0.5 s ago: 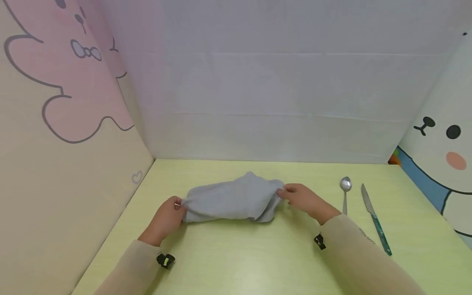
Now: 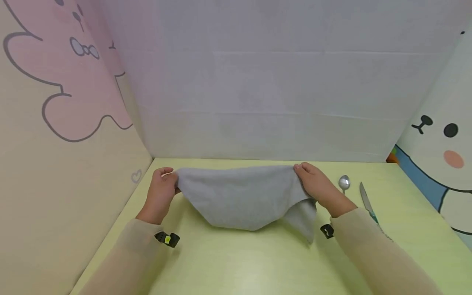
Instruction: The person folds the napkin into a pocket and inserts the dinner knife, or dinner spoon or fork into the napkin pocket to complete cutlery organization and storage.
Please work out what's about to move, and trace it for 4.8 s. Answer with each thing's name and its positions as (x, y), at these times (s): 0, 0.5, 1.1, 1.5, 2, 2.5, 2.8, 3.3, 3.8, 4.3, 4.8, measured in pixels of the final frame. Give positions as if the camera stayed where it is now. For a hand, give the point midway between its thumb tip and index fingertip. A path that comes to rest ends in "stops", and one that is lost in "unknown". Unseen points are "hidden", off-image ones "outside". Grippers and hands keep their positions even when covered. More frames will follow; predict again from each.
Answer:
gray cloth napkin: (243, 197) (247, 206) (247, 207) (244, 207) (246, 211) (245, 223) (241, 234) (241, 238) (240, 238) (242, 239) (242, 232)
left hand: (173, 172) (195, 198) (211, 233) (215, 219) (210, 212) (186, 219) (174, 229) (168, 231) (183, 180) (209, 176) (198, 180)
right hand: (295, 173) (287, 187) (300, 214) (283, 214) (290, 216) (310, 229) (321, 237) (316, 232) (279, 191) (278, 196) (282, 187)

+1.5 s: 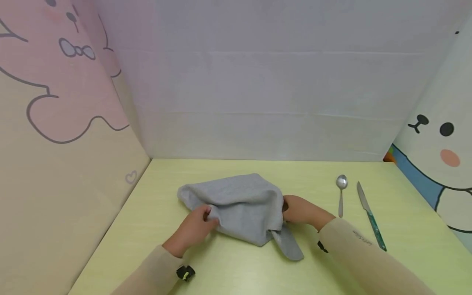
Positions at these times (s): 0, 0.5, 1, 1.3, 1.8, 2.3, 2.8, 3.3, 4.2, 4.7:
gray cloth napkin: (242, 208) (243, 212) (243, 225) (239, 235) (239, 240) (238, 240) (240, 240) (240, 234) (242, 226) (243, 227)
left hand: (213, 221) (207, 214) (183, 222) (171, 232) (165, 234) (179, 182) (206, 178) (196, 181) (178, 176) (192, 182)
right hand: (281, 215) (288, 217) (308, 230) (319, 238) (314, 233) (277, 192) (276, 197) (280, 188) (294, 161) (284, 196)

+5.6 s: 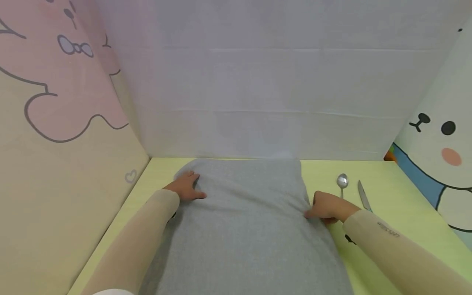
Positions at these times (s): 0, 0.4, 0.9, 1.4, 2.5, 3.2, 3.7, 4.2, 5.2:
gray cloth napkin: (246, 225) (246, 224) (249, 225) (253, 225) (252, 225) (253, 225) (254, 224) stops
left hand: (201, 185) (201, 185) (197, 178) (195, 166) (192, 178) (193, 178) (193, 175) (194, 164) (194, 157)
right hand: (310, 212) (293, 188) (305, 198) (308, 199) (301, 191) (305, 190) (306, 188) (304, 175) (306, 161)

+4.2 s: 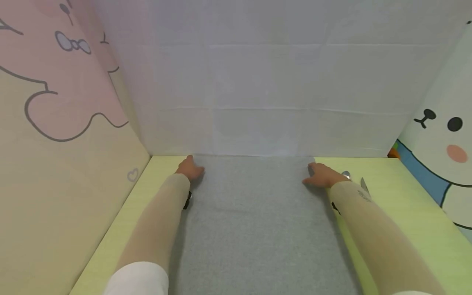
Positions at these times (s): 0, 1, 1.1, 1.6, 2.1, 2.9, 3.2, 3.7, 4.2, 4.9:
gray cloth napkin: (256, 223) (258, 221) (258, 222) (257, 222) (256, 221) (256, 215) (257, 213) (256, 217) (257, 229) (257, 233)
left hand: (194, 162) (194, 155) (194, 154) (193, 148) (193, 150) (186, 141) (185, 137) (182, 151) (180, 176) (177, 205)
right hand: (305, 173) (307, 159) (307, 157) (310, 148) (310, 146) (320, 136) (323, 134) (326, 147) (329, 177) (335, 205)

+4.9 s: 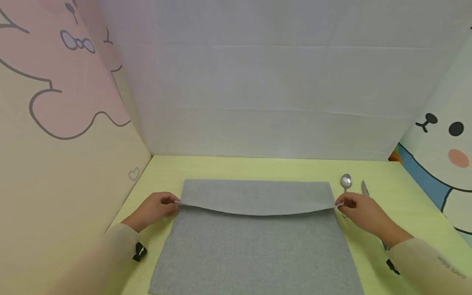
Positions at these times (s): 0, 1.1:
left hand: (178, 205) (174, 225)
right hand: (335, 208) (343, 232)

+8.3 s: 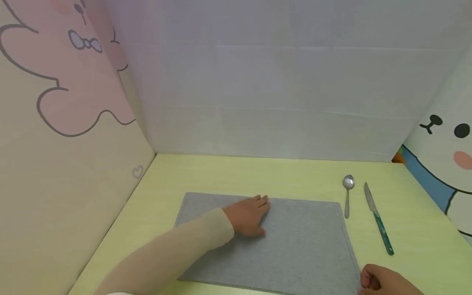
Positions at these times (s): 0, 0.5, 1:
left hand: (266, 218) (302, 222) (331, 223)

